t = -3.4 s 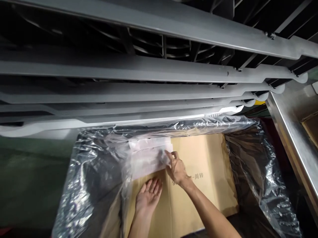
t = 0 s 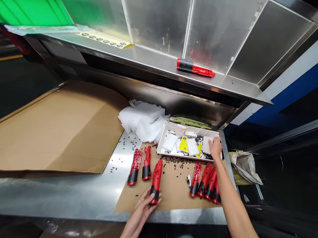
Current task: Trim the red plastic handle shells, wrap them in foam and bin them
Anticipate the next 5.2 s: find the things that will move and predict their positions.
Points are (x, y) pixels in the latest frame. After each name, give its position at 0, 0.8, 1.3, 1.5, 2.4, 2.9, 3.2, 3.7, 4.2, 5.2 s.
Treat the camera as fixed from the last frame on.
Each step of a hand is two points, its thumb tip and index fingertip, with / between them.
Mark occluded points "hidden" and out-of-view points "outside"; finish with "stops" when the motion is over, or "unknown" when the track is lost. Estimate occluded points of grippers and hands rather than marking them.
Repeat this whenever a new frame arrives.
red and black handle shell: (157, 181) (161, 200) (161, 197) (160, 195) (157, 192) (157, 194) (157, 194) (158, 200) (158, 198) (155, 195)
white sponge block: (208, 145) (168, 186) (161, 194) (171, 173) (172, 170) (172, 187) (171, 187) (165, 192) (166, 182) (172, 185)
left hand: (157, 194)/(154, 186) (155, 198)/(160, 198) (155, 192)/(159, 198) (155, 192)/(159, 198) (154, 198)/(155, 198) (154, 188)/(156, 191) (154, 193)/(156, 188) (149, 202)/(146, 185) (149, 204)/(150, 184) (152, 189)/(153, 193)
right hand: (210, 139)/(213, 137) (169, 198)/(167, 183) (165, 196)/(163, 184) (166, 193)/(164, 182) (167, 188)/(168, 176) (173, 187)/(170, 176) (172, 190)/(169, 179) (167, 198)/(165, 184) (163, 198)/(162, 185) (174, 190)/(168, 179)

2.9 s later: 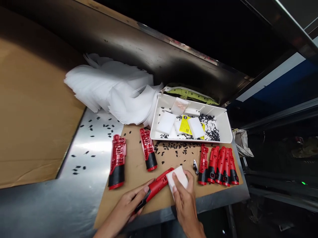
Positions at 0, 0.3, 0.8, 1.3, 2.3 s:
white sponge block: (177, 179) (176, 179) (170, 188) (170, 175) (177, 177)
left hand: (151, 184)/(154, 184) (151, 190)/(153, 180) (146, 201)/(137, 178) (146, 204)/(143, 178) (150, 190)/(150, 187)
right hand: (177, 177)/(171, 165) (176, 182)/(171, 168) (171, 193)/(167, 177) (167, 194)/(162, 179) (178, 181)/(170, 169)

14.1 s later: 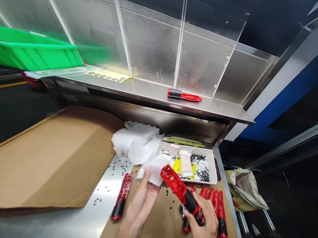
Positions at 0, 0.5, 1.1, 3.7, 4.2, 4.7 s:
red and black handle shell: (180, 191) (177, 196) outside hidden hidden hidden
red and black handle shell: (145, 189) (145, 189) (145, 189) (140, 208) outside outside
white sponge block: (186, 163) (186, 163) (186, 163) (185, 159) (156, 237) (153, 204)
white foam sleeve: (155, 169) (160, 176) outside hidden hidden hidden
left hand: (150, 170)/(153, 159) (161, 188)/(162, 175) (147, 235)/(157, 228) (140, 219)/(131, 209) outside outside
right hand: (187, 209)/(192, 198) (185, 216)/(192, 198) outside (182, 163)/(189, 154) (159, 235)/(156, 215) (144, 234)/(140, 221)

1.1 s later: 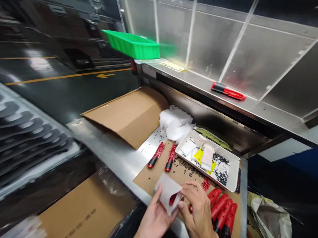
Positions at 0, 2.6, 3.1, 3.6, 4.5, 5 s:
red and black handle shell: (171, 157) (163, 168) (155, 190) (155, 189) (154, 187) (154, 186)
white sponge block: (207, 157) (205, 150) (168, 192) (170, 171) (170, 169) (154, 183)
left hand: (165, 185)/(173, 185) (162, 174)/(158, 165) (151, 192)/(155, 191) (150, 186)/(155, 192) (148, 190)/(149, 194) (147, 191)/(144, 193)
right hand: (177, 203)/(176, 193) (203, 153)/(211, 148) (171, 192)/(173, 178) (162, 186)/(161, 176) (160, 182)/(159, 173) (156, 184)/(153, 176)

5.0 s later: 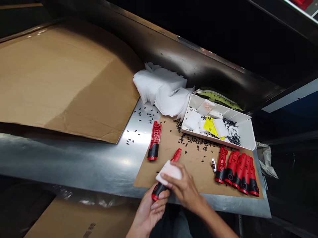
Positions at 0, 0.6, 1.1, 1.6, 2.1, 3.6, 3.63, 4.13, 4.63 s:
white sponge block: (169, 174) (172, 178) (180, 158) (178, 167) (184, 162) (184, 160) (183, 158) (176, 174) (179, 164)
left hand: (160, 184)/(161, 191) (163, 184)/(166, 192) (165, 181)/(167, 189) (166, 182)/(165, 190) (165, 180)/(165, 189) (159, 173)/(162, 171) (159, 174)/(162, 172) (158, 182)/(162, 174) (164, 185)/(162, 177)
right hand: (173, 175)/(165, 166) (172, 178)/(167, 165) (175, 172)/(172, 159) (177, 169)/(175, 157) (183, 161)/(180, 151) (183, 164)/(175, 155) (183, 164)/(175, 155) (178, 176)/(172, 164) (177, 180)/(169, 168)

